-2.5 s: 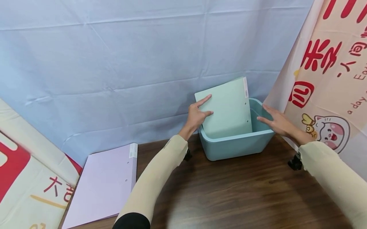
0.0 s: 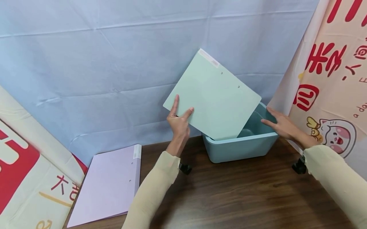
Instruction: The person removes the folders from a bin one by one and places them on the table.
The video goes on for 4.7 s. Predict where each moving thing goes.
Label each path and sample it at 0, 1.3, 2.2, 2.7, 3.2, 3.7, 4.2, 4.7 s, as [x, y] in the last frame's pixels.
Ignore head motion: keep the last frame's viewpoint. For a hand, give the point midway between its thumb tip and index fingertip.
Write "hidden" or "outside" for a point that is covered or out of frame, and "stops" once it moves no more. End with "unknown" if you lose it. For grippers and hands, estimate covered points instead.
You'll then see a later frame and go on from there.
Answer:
mint green folder: [213, 97] [188, 89] [173, 96] [165, 100] [157, 111] [150, 122] [149, 134] [154, 143]
left hand: [190, 101] [160, 100] [142, 104] [134, 106] [125, 112] [118, 118] [119, 124] [129, 127]

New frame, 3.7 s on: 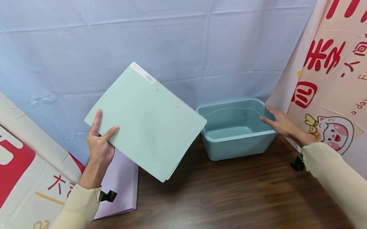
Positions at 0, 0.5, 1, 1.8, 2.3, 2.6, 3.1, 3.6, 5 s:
mint green folder: [147, 122] [146, 134] [151, 143] [164, 155] [168, 158] [170, 160] [174, 164] [175, 167] [177, 171]
left hand: [114, 118] [116, 123] [126, 126] [146, 131] [151, 133] [153, 134] [159, 138] [161, 142] [158, 145]

